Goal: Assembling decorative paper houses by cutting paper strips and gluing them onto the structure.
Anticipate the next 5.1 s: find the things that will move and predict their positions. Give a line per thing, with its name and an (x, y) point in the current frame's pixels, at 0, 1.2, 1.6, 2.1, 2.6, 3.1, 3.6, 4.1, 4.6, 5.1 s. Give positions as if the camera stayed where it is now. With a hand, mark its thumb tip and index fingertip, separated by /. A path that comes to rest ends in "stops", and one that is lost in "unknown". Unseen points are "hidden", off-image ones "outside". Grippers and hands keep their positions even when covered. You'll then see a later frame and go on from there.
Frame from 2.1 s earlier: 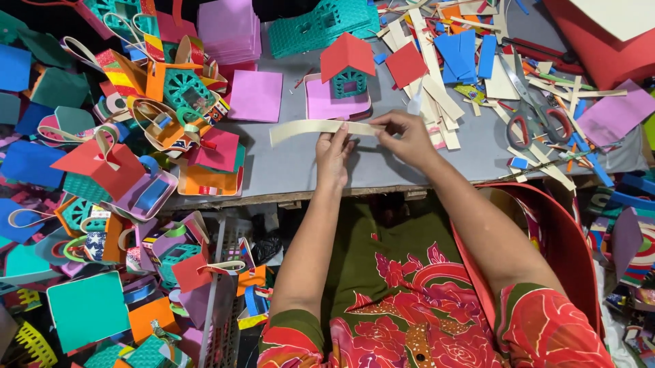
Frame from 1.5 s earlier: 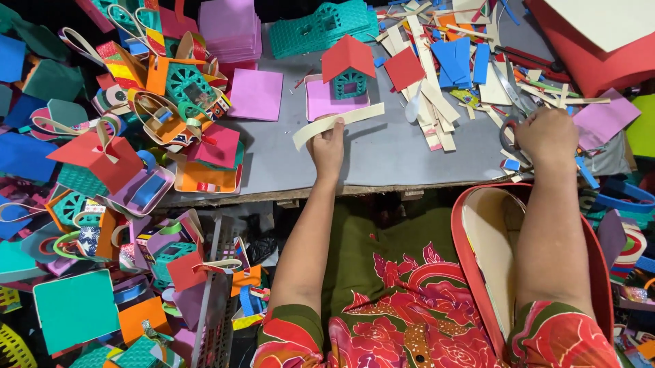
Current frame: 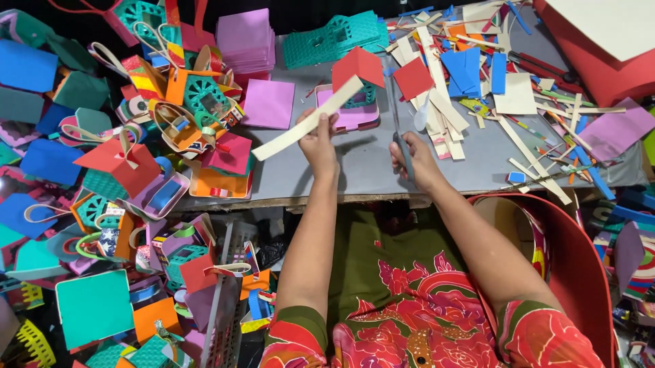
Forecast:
cream strip with multicolored striped back: (310, 122) (361, 107) (363, 107) (363, 107) (331, 124) (312, 129) (341, 134) (355, 149) (372, 141) (381, 131)
large scissors with red and gray handles: (398, 135) (389, 132) (388, 130) (387, 127) (441, 139) (516, 97) (511, 94) stops
left hand: (322, 114)/(313, 108) (372, 105)/(363, 98) (371, 107)/(363, 98) (372, 106)/(363, 98) (344, 116)/(348, 109) (311, 125)/(321, 121) (352, 140)/(372, 142) (373, 146)/(346, 114) (375, 150)/(381, 125) (367, 139)/(368, 128)
right hand: (391, 142)/(394, 149) (386, 155)/(388, 150) (385, 153)/(387, 150) (384, 151)/(389, 152) (460, 122)/(443, 128) (516, 112)/(547, 103) (369, 170)/(370, 142) (385, 140)/(377, 139) (388, 132)/(386, 118) (399, 125)/(397, 112)

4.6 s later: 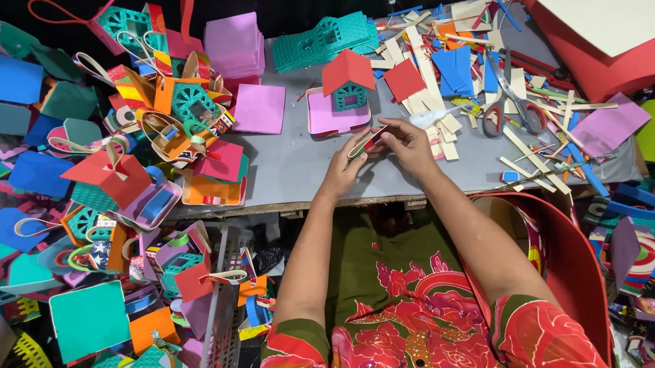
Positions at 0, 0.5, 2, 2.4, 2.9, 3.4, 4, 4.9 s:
cream strip with multicolored striped back: (363, 145) (372, 135) (359, 129) (356, 132) (361, 140) (357, 159) (354, 145) (343, 144)
small translucent glue bottle: (423, 121) (423, 121) (418, 125) (403, 120) (382, 103) stops
left hand: (366, 155)/(372, 129) (358, 143)/(359, 131) (346, 144)/(346, 137) (355, 148)/(351, 143) (361, 148)/(353, 146) (355, 141)/(350, 138) (347, 152)/(349, 142) (338, 144)/(337, 134)
right hand: (379, 135)/(376, 121) (391, 128)/(388, 115) (424, 121)/(440, 107) (406, 124)/(408, 104) (383, 113)/(407, 70) (393, 123)/(410, 83) (460, 114)/(461, 113) (441, 122)/(441, 125)

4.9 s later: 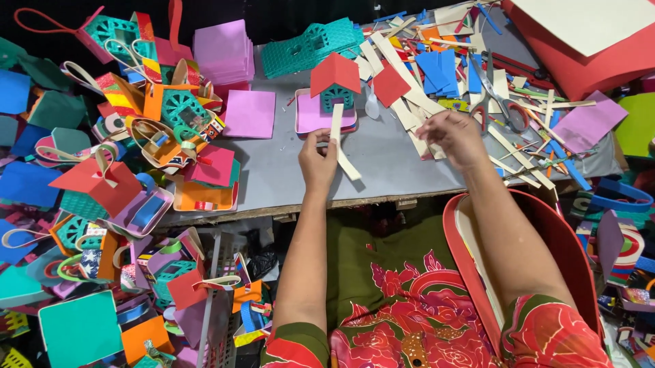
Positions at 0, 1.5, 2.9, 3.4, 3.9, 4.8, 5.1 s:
cream strip with multicolored striped back: (337, 143) (353, 149) (357, 152) (351, 164) stops
tiny thin cream and red strip: (422, 130) (355, 144) (354, 147) (369, 141) (364, 144) (364, 141) (355, 138)
left hand: (332, 143)/(330, 133) (362, 147)/(356, 141) (349, 144)/(343, 144) (356, 144)/(353, 136) (363, 143)/(363, 141) (361, 144)/(363, 139) (351, 142)/(351, 136)
right hand: (432, 119)/(431, 122) (368, 150)/(362, 143) (361, 154)/(360, 144) (368, 145)/(373, 140) (368, 150)/(368, 142) (369, 146)/(366, 137) (375, 143)/(372, 134)

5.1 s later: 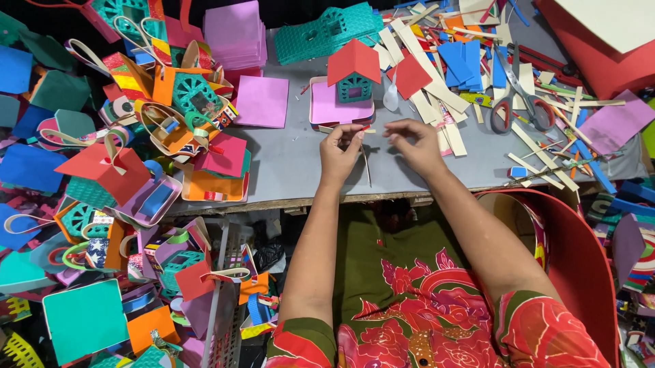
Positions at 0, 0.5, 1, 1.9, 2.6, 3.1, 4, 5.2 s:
cream strip with multicolored striped back: (365, 155) (362, 148) (360, 148) (363, 150) (343, 134) (347, 132) (361, 143) (360, 146)
large scissors with red and gray handles: (515, 88) (514, 84) (506, 66) (404, 110) (407, 112) (402, 113) (380, 142) (377, 141)
tiny thin cream and red strip: (366, 131) (350, 122) (348, 127) (357, 129) (382, 138) (383, 138) (342, 125) (346, 126)
left hand: (362, 135)/(362, 128) (351, 129)/(345, 115) (350, 132)/(346, 126) (357, 129)/(352, 123) (384, 142)/(377, 133) (382, 142)/(380, 139) (339, 128)/(340, 125) (350, 130)/(348, 129)
right hand: (387, 137)/(384, 126) (531, 117)/(540, 113) (485, 109)/(488, 92) (386, 142)/(396, 124) (389, 139)/(403, 124) (387, 141)/(402, 124) (386, 170)/(401, 160) (385, 164)/(402, 161)

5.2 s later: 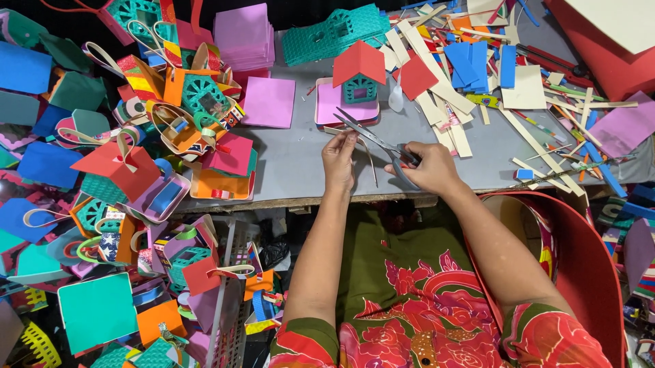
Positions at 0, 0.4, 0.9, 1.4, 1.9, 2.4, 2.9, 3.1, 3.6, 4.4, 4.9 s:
large scissors with red and gray handles: (382, 144) (403, 133) (380, 141) (379, 140) (379, 139) (379, 137) (377, 138) (378, 138) (379, 138) (508, 90) (500, 87)
right hand: (390, 167)/(407, 164) (398, 156)/(409, 153) (388, 167)/(402, 158) (387, 167)/(402, 158) (389, 168)/(403, 159) (386, 166)/(401, 155) (384, 167)/(400, 156) (386, 167)/(400, 157) (386, 163)/(403, 157) (506, 102)/(533, 101) (497, 102)/(507, 97)

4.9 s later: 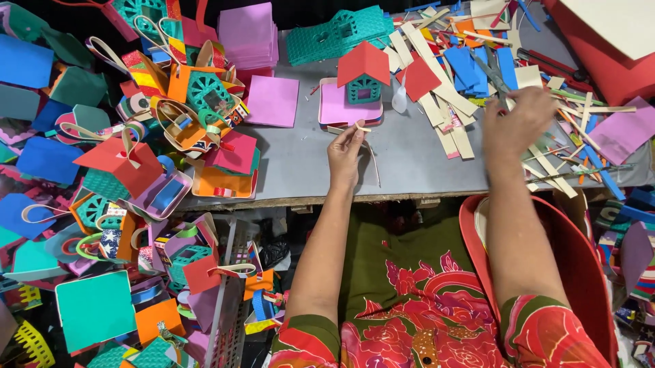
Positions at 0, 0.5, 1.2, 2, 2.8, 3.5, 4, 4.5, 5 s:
cream strip with multicolored striped back: (368, 146) (369, 143) (380, 144) (380, 145) (376, 139) (385, 135) stops
tiny thin cream and red strip: (363, 128) (360, 127) (377, 135) (388, 139) (393, 133) (414, 119) (424, 115) hidden hidden
left hand: (360, 133)/(361, 124) (358, 131)/(355, 121) (381, 140)/(381, 130) (374, 139)/(369, 139) (377, 146)/(367, 138) (383, 151)/(379, 131) (366, 137)/(367, 128) stops
right hand: (497, 101)/(507, 96) (377, 149)/(383, 142) (385, 143)/(383, 136) (390, 138)/(391, 133) (391, 135)/(392, 131) (407, 119)/(410, 116) (418, 114)/(423, 109) (396, 131)/(397, 120) (398, 125)/(399, 128)

